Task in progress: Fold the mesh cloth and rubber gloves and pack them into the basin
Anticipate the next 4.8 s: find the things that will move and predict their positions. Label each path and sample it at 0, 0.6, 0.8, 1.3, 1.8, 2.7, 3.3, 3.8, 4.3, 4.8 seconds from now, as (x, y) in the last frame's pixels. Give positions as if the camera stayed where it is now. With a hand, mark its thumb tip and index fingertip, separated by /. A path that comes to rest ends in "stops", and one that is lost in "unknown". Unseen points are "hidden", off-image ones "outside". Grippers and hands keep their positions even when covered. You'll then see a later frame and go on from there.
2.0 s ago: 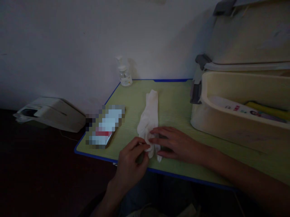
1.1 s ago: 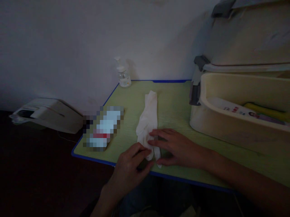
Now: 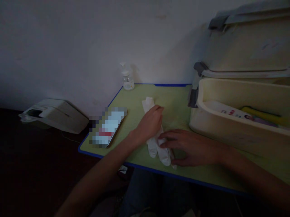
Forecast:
left hand: (159, 114)/(165, 113) (160, 108)/(158, 102) (141, 100)/(145, 94) (144, 99)/(144, 92) (147, 99)/(147, 100) (145, 103)/(149, 101) (147, 102)/(150, 102) (148, 101)/(152, 98) (160, 109)/(157, 103) (165, 110)/(158, 101)
right hand: (171, 164)/(160, 149) (172, 163)/(159, 148) (171, 163)/(160, 149) (171, 162)/(160, 148) (171, 163)/(160, 149) (172, 163)/(160, 150) (171, 163)/(160, 149) (171, 163)/(160, 149) (171, 162)/(160, 150) (169, 157)/(159, 148)

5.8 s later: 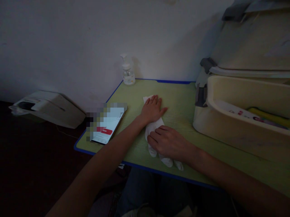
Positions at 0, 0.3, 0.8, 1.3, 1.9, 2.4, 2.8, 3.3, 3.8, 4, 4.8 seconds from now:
left hand: (165, 107)/(160, 98) (162, 106)/(160, 98) (162, 106)/(160, 98) (162, 106)/(160, 99) (159, 103)/(160, 99) (160, 104)/(160, 98) (146, 93)/(150, 89) (151, 99)/(152, 93) (144, 98)/(145, 91) (143, 98)/(144, 90) (148, 98)/(152, 100)

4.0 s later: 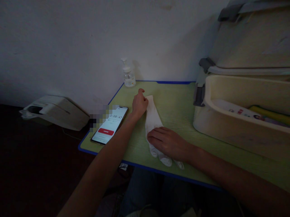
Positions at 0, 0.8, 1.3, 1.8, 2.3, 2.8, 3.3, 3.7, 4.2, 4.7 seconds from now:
white rubber gloves: (154, 125) (154, 125) (154, 126) (154, 127) (155, 128) (155, 128) (155, 128) (155, 128) (155, 130) (157, 132)
left hand: (143, 99)/(144, 91) (148, 99)/(152, 101) (153, 104)/(153, 104) (156, 106)/(153, 100) stops
right hand: (151, 141)/(149, 140) (150, 142)/(148, 141) (150, 143)/(150, 144) (151, 146)/(151, 147) (158, 129)/(155, 128) (159, 140)/(150, 130) (155, 175)/(142, 144) (163, 195)/(145, 152) (174, 215)/(148, 167) (148, 133)/(146, 135)

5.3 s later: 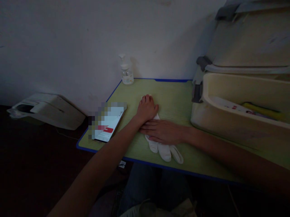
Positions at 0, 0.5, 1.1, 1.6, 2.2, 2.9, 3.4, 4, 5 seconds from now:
left hand: (156, 104)/(151, 96) (157, 104)/(151, 97) (157, 104)/(151, 97) (157, 104)/(152, 97) (157, 104)/(152, 97) (157, 104)/(152, 97) (157, 104)/(152, 97) (145, 96)/(143, 89) (149, 99)/(141, 87)
right hand: (148, 139)/(139, 132) (148, 152)/(138, 132) (153, 180)/(138, 145) (159, 198)/(138, 158) (162, 208)/(137, 173) (162, 137)/(153, 131) (158, 142)/(152, 136) stops

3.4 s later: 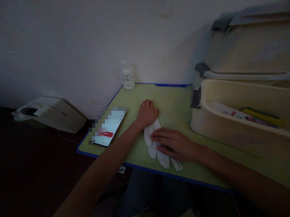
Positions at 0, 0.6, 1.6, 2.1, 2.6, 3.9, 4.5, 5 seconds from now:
left hand: (156, 108)/(152, 101) (144, 101)/(142, 94) (149, 104)/(141, 92) (149, 101)/(145, 90) (150, 102)/(146, 91) (148, 108)/(150, 97) (148, 115)/(153, 104) (148, 121)/(155, 110)
right hand: (157, 147)/(151, 141) (157, 148)/(151, 141) (157, 148)/(151, 142) (159, 137)/(152, 134) (151, 119)/(147, 118) (154, 121)/(148, 117) (157, 128)/(152, 123) (157, 128)/(151, 124)

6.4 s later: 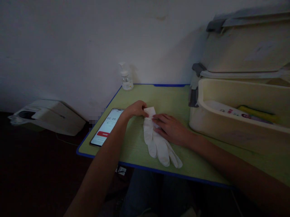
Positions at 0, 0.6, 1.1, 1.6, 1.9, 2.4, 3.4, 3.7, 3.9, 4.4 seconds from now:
white rubber gloves: (154, 131) (155, 124) stops
left hand: (147, 116)/(146, 113) (154, 108)/(153, 104) (155, 108)/(154, 99) (155, 107)/(156, 104) (155, 107)/(157, 104) (156, 110)/(156, 105) (154, 112)/(155, 109) (153, 112)/(157, 110) (154, 112)/(157, 111) (155, 112)/(157, 113)
right hand: (154, 129)/(152, 121) (159, 121)/(158, 114) (160, 121)/(156, 117) (161, 120)/(156, 116) (161, 120)/(156, 118) (161, 121)/(157, 118) (163, 119)/(160, 120) stops

